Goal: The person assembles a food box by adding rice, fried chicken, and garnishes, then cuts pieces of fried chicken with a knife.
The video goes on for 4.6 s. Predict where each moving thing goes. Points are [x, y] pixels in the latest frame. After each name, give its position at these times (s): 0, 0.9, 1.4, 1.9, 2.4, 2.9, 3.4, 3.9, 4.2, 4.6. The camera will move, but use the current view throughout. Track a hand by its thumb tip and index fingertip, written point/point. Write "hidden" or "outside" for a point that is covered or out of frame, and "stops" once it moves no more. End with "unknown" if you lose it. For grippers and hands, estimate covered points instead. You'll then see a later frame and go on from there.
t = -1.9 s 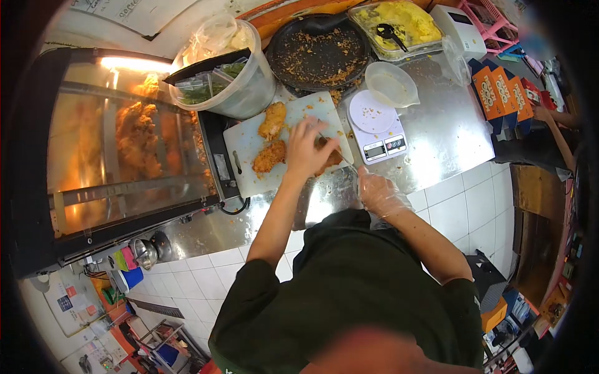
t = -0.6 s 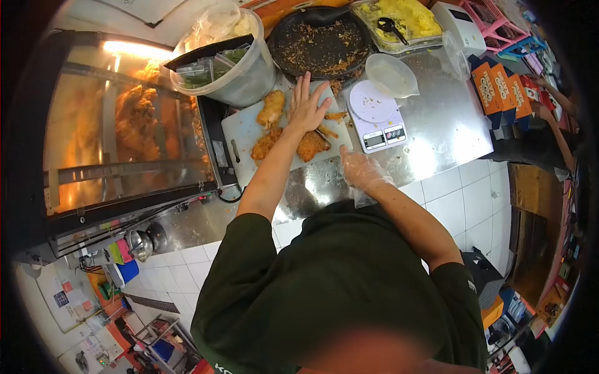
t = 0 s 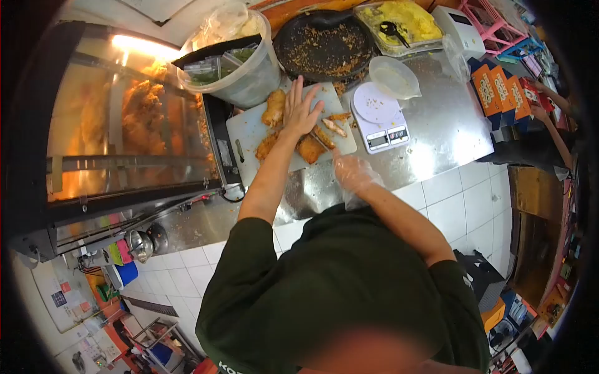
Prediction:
large kitchen knife: [327, 148] [330, 158] [327, 171] [332, 167] [339, 161] [347, 157] [333, 170] stops
fried chicken cutlet: [316, 144] [316, 144] [316, 144] [316, 144] [316, 144] [316, 144] [316, 141] [316, 137] [459, 93] [533, 97]
left hand: [324, 100]/[318, 82] [323, 110]/[320, 93] [317, 120]/[318, 105] [339, 134]/[338, 116] [269, 139]/[266, 126] [298, 181]/[287, 173] [276, 203]/[266, 198] [279, 207]/[269, 200] [298, 201]/[288, 196] [341, 188]/[329, 182]
right hand: [342, 166]/[343, 156] [346, 177]/[344, 167] [346, 184]/[346, 181] [348, 188]/[345, 172] [360, 186]/[358, 176] [357, 183]/[358, 177] [311, 150]/[316, 118] [318, 147]/[316, 133] [474, 92]/[472, 84] [533, 90]/[533, 93]

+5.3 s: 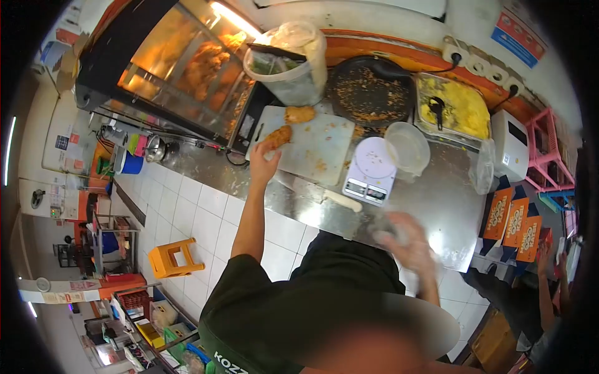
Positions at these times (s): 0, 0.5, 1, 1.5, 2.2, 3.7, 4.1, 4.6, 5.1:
large kitchen knife: [321, 193] [317, 198] [328, 177] [321, 169] [319, 175] [293, 168] [300, 205] [311, 212] [311, 212]
fried chicken cutlet: [277, 138] [291, 144] [307, 158] [301, 160] stops
left hand: [279, 152]/[271, 142] [280, 154]/[282, 136] [296, 151]/[298, 138] [331, 136]/[335, 126] [329, 143]/[335, 137] [290, 136]/[294, 126] [230, 158]/[238, 148] [224, 183]/[232, 174] [227, 177]/[236, 171]
right hand: [391, 238]/[397, 216] [334, 206]/[336, 196] [312, 186]/[319, 178] [318, 178]/[323, 173] [316, 189]/[318, 188] [290, 179]/[292, 176] [301, 203]/[305, 192] [311, 157]/[316, 145] [280, 162]/[281, 143]

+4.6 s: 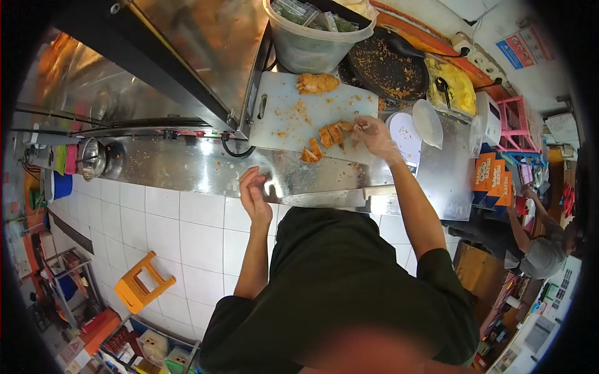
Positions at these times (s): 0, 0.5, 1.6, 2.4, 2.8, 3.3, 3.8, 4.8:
large kitchen knife: [344, 197] [344, 197] [344, 197] [344, 197] [344, 197] [342, 198] [340, 198] [350, 149]
fried chicken cutlet: [328, 137] [328, 137] [321, 140] [428, 169] [508, 197] hidden hidden hidden
pale fried chicken cutlet: [317, 83] [317, 83] [317, 83] [317, 83] [317, 83] [317, 83] [323, 85] [332, 137]
left hand: [252, 187]/[256, 171] [251, 177]/[258, 165] [251, 182]/[255, 172] [279, 187]/[279, 176] [385, 180]/[379, 173] [416, 216]/[411, 221] [327, 96]/[324, 81] [355, 110]/[348, 90]
right hand: [354, 136]/[354, 121] [370, 151]/[369, 126] [316, 145]/[332, 117] [451, 168]/[443, 155] [520, 201]/[516, 196] [514, 209]/[511, 204] [381, 199]/[370, 189] [371, 169]/[371, 157]

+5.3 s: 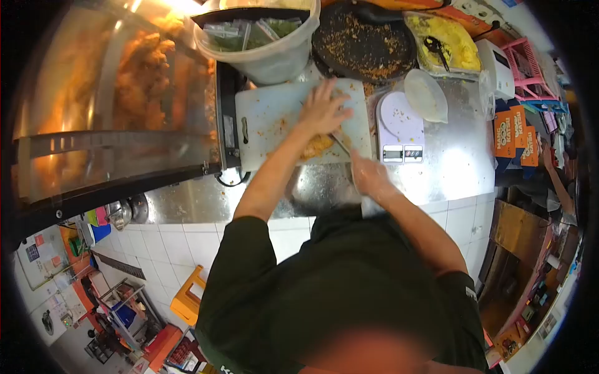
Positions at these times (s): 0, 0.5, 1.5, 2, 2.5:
large kitchen knife: [343, 148] [332, 147] [330, 146] [315, 143] [326, 161]
left hand: [350, 113]/[347, 97] [336, 109]/[334, 94] [327, 99]/[324, 81] [306, 97]/[303, 78] [265, 135]/[257, 108]
right hand: [358, 169]/[357, 159] [345, 169]/[346, 158] [340, 171]/[340, 154] [326, 161]/[326, 154] [336, 184]/[337, 171]

